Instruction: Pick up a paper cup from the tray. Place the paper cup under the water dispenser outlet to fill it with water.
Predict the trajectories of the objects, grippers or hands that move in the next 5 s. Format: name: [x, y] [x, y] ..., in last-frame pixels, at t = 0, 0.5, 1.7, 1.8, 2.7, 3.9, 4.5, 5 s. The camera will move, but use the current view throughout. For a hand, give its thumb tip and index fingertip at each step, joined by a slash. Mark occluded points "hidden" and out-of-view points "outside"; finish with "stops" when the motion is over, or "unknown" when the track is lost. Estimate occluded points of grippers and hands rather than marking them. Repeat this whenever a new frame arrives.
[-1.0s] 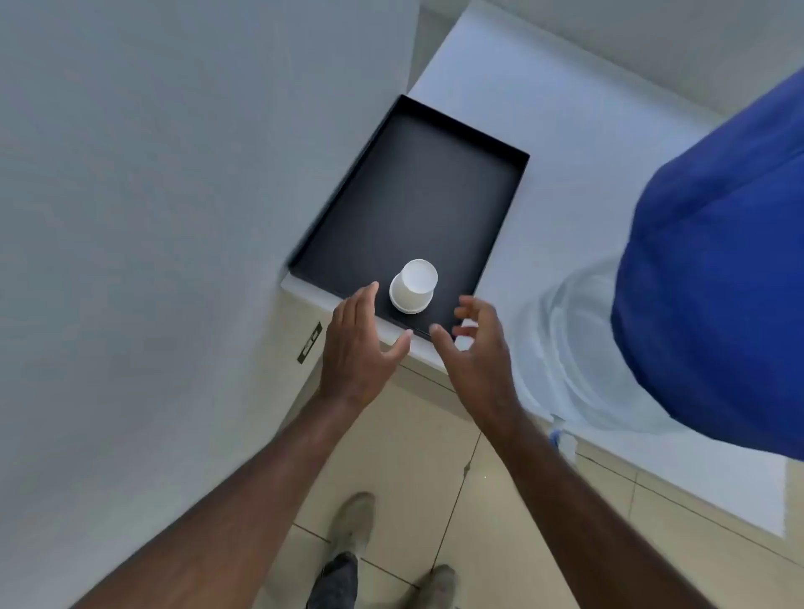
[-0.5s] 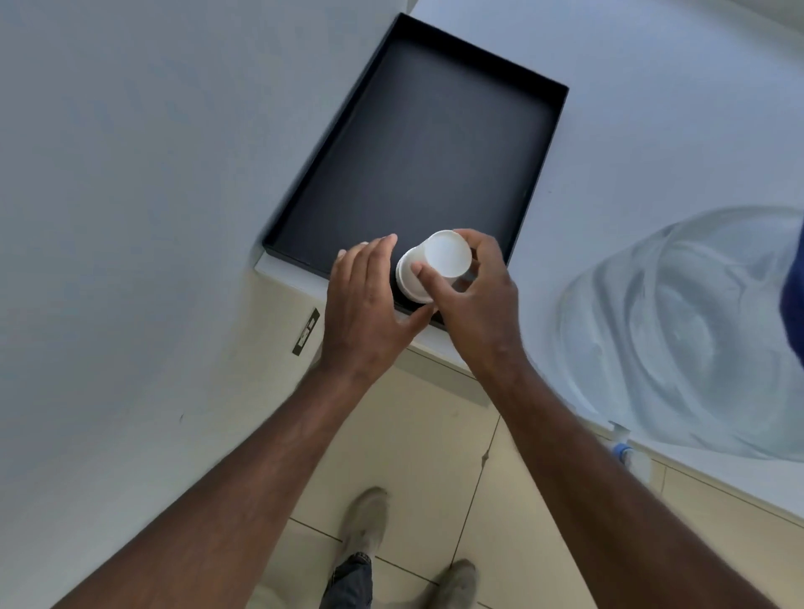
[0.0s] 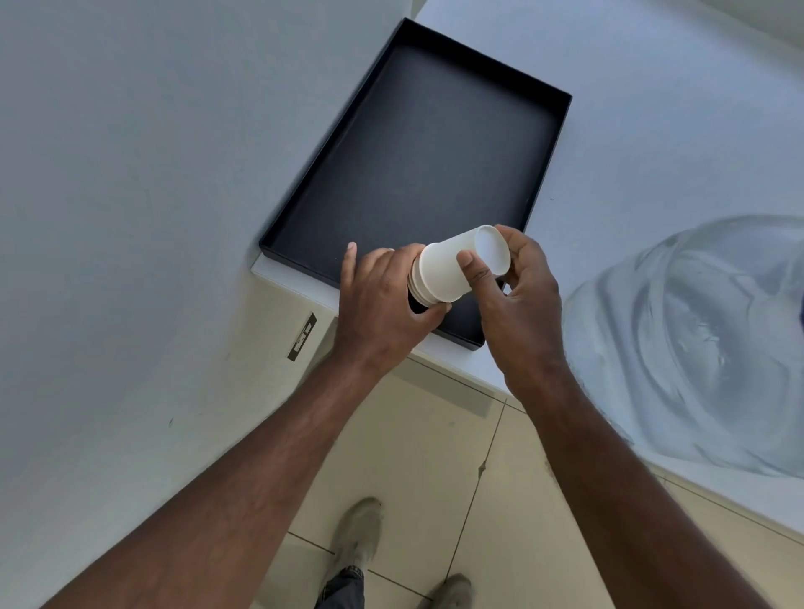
white paper cup: [461, 264] [490, 245] [609, 599] [612, 607] [604, 498] [602, 483] stops
white dispenser tap lever: [642, 485] [642, 485] [642, 485] [642, 485] [643, 496] [676, 492] stops
left hand: [447, 298]/[420, 248] [439, 301]/[409, 260] outside/[631, 556] outside/[636, 564] [628, 522]/[656, 475] [670, 491]/[679, 484] stops
right hand: [469, 251]/[495, 225] [500, 245]/[535, 221] outside/[630, 583] outside/[628, 585] [572, 498]/[617, 487] [571, 483]/[625, 478] stops

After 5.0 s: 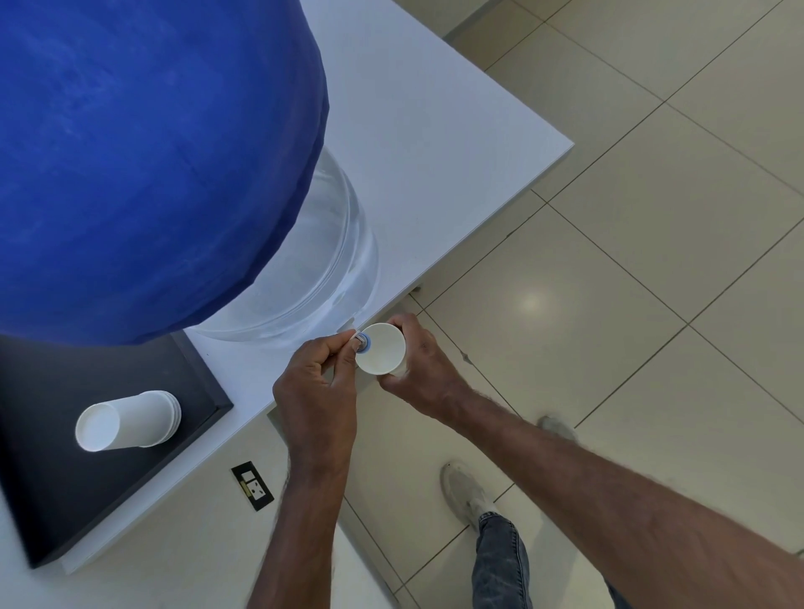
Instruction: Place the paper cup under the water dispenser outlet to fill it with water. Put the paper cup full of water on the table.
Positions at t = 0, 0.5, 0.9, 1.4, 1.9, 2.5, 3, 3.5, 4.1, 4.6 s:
white paper cup: [383, 350] [382, 348] [383, 348] [384, 347] [394, 345] [512, 202] [467, 52] [442, 48] [435, 48] [435, 48]
white dispenser tap lever: [354, 337] [354, 335] [354, 335] [358, 336] [365, 340] [371, 323] hidden hidden hidden hidden
left hand: [354, 342]/[351, 327] [353, 340]/[352, 328] [354, 341]/[352, 327] [361, 358]/[359, 342] [374, 374]/[374, 355] [453, 240]/[446, 210] [427, 116]/[388, 95] [406, 124]/[368, 109] stops
right hand: [373, 376]/[383, 331] [373, 373]/[383, 330] [372, 373]/[383, 331] [369, 371]/[381, 329] [384, 369]/[400, 327] [492, 231]/[522, 170] [456, 82]/[472, 33] [432, 72]/[445, 28] [429, 71]/[440, 28] [429, 75]/[438, 25]

